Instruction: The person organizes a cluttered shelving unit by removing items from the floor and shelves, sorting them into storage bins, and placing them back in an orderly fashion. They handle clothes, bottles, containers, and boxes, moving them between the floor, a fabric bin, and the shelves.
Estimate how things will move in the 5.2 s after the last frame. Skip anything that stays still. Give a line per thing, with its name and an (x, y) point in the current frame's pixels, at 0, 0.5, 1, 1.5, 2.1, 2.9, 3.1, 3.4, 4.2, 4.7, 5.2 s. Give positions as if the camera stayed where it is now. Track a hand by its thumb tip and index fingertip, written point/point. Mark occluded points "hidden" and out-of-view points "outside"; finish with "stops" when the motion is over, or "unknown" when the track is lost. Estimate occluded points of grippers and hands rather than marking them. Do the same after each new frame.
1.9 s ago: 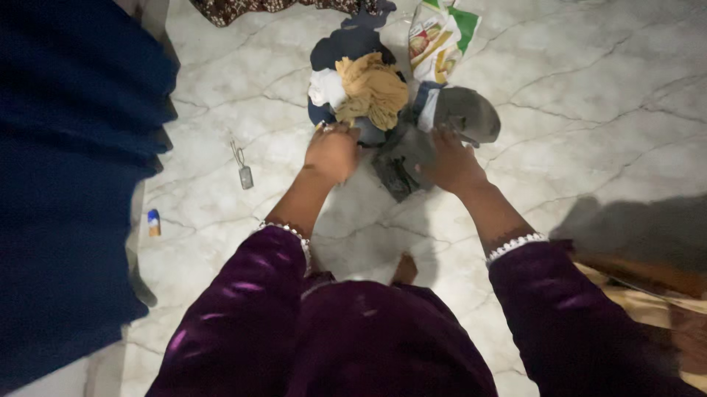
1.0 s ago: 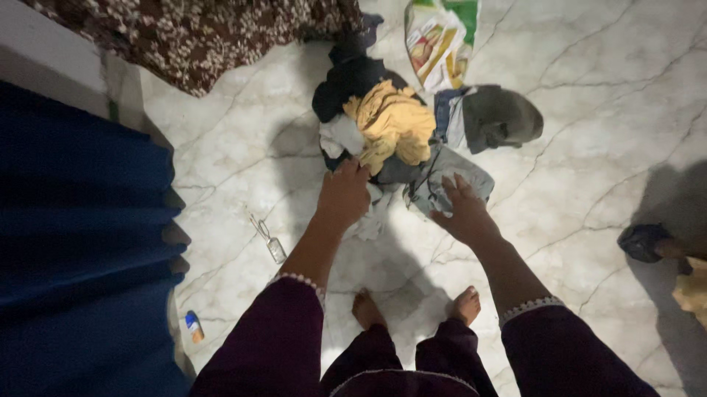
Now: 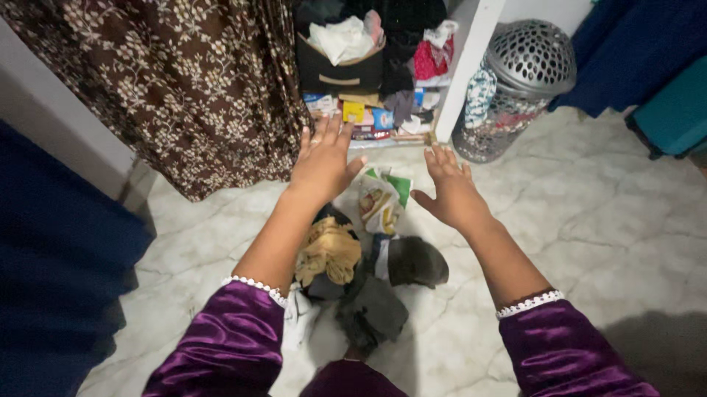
left hand: (363, 163)/(349, 123) (380, 40)/outside outside outside outside outside outside outside outside outside outside
right hand: (414, 197)/(430, 149) (433, 93)/(457, 35) (466, 34)/outside (504, 17)/outside outside outside outside outside outside outside outside

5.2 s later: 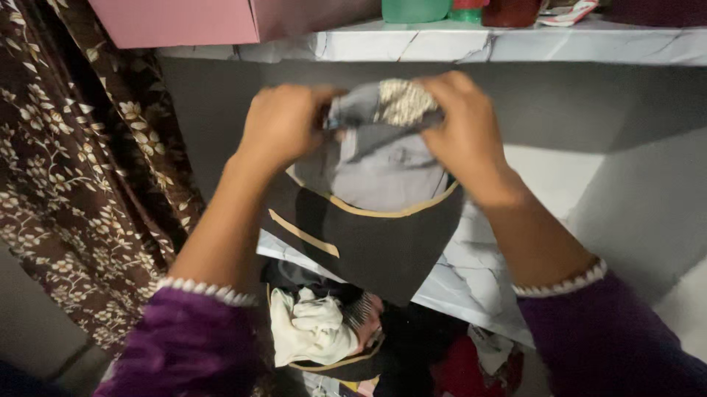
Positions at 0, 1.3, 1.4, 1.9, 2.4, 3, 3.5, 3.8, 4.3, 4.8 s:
black fabric bin with tan trim: (359, 226) (349, 223) (349, 222) (344, 221) (337, 254) (353, 305) (328, 376) outside outside outside
grey garment with patterned patch: (381, 138) outside stops
left hand: (337, 137)/(339, 96) (253, 160)/(249, 171) (247, 156)/(242, 163) (248, 165)/(231, 164) (214, 206)/(193, 205) (165, 258)/(156, 264) (152, 339)/(127, 344) (188, 347)/(169, 340) (274, 355)/(265, 352) (317, 362)/(311, 357)
right hand: (430, 120)/(417, 84) (442, 184)/(446, 202) (450, 199)/(461, 218) (470, 206)/(473, 214) (475, 196)/(476, 199) (461, 214)/(468, 223) (448, 302)/(449, 315) (457, 344)/(476, 355) outside outside

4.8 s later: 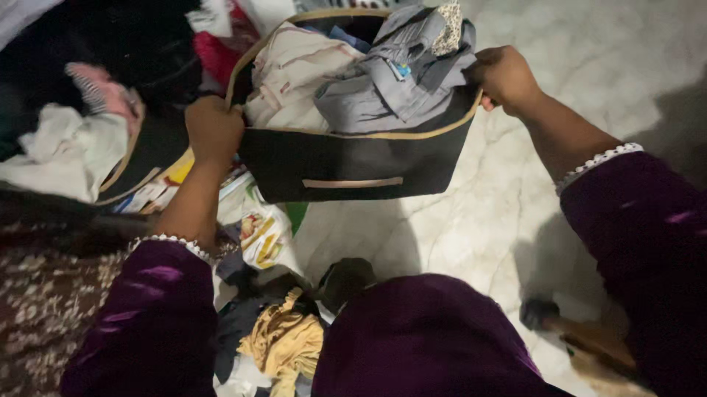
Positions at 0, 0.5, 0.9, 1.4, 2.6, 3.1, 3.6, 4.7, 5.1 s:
black fabric bin with tan trim: (353, 116) (404, 145) (442, 155) (447, 134) (487, 168) (487, 168) (487, 168) hidden hidden
left hand: (239, 106)/(230, 110) (312, 108)/(303, 105) (368, 124)/(359, 125) (380, 107)/(374, 108) (475, 45)/(482, 24) outside unknown
right hand: (472, 72)/(466, 76) (501, 146)/(495, 150) (518, 177)/(514, 174) (505, 169)/(504, 168) (605, 110)/(620, 85) outside unknown

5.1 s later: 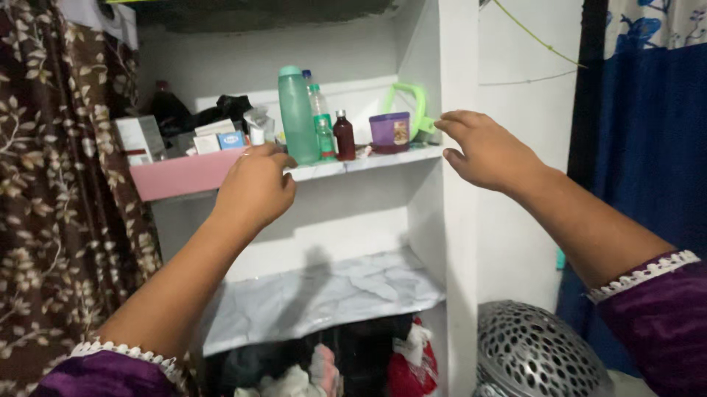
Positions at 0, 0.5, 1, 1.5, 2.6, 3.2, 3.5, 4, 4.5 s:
brown bottle with silver cap: (344, 138) (344, 138) (344, 138) (352, 110) (385, 240) (393, 249) (381, 245) stops
purple lidded container: (390, 132) (390, 132) (390, 132) (375, 113) (409, 237) (414, 244) (404, 238) stops
left hand: (287, 178)/(292, 168) (333, 135)/(337, 130) (352, 118)/(339, 88) (361, 123)/(343, 95) (394, 251)/(381, 232) (404, 261)/(390, 235) (386, 214)/(386, 199) (287, 137)/(294, 129) (284, 114)/(284, 109)
right hand: (448, 156)/(440, 124) (412, 130)/(408, 108) (391, 122)/(406, 90) (383, 126)/(399, 102) (402, 257)/(416, 238) (404, 264)/(419, 239) (393, 228)/(400, 200) (316, 145)/(314, 130) (382, 96)/(384, 89)

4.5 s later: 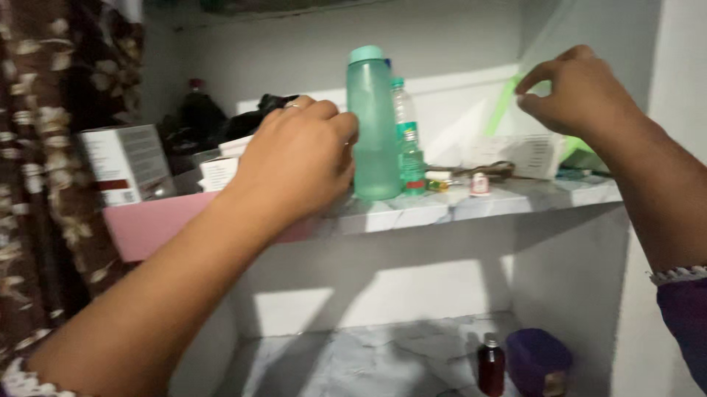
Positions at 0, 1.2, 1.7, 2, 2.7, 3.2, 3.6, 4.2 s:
green-framed mirror: (536, 119) (536, 105) (636, 61) (649, 157) (537, 353) (398, 334) (411, 351) (410, 375)
white paper booklet: (519, 156) (537, 151) (546, 163) stops
left hand: (344, 154)/(344, 142) (514, 156)/(508, 145) (507, 88)/(465, 73) (499, 174)/(481, 159) (457, 387)/(466, 382) (386, 368)/(391, 350) (375, 368)/(368, 356) (377, 359)/(369, 344)
right hand: (524, 104)/(525, 92) (566, 111)/(591, 77) (695, 82)/outside outside (650, 390)/(595, 356) (431, 375)/(421, 338) (402, 383)/(390, 348) (409, 367)/(403, 343)

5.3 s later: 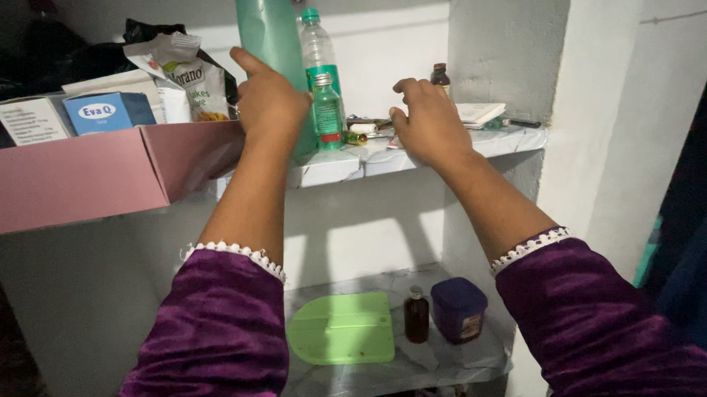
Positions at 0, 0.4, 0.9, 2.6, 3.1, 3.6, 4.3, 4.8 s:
large teal water bottle: (274, 61) (268, 57) (315, 158) (243, 331) (207, 332) stops
small green bottle with silver cap: (327, 112) (327, 112) (327, 112) (327, 112) (327, 112) (327, 112) (344, 110) (375, 79)
left hand: (307, 98)/(225, 46) (300, 79)/(206, 27) (314, 116)/(288, 117) (254, 372)/(212, 342) (294, 241)/(292, 238) (324, 103)/(305, 93) (354, 110)/(336, 107) (386, 72)/(368, 82)
right hand: (395, 112)/(399, 91) (394, 101)/(400, 83) (330, 159)/(336, 97) (245, 391)/(280, 328) (317, 223)/(333, 223) (367, 103)/(377, 99) (372, 129)/(376, 110) (366, 96)/(383, 79)

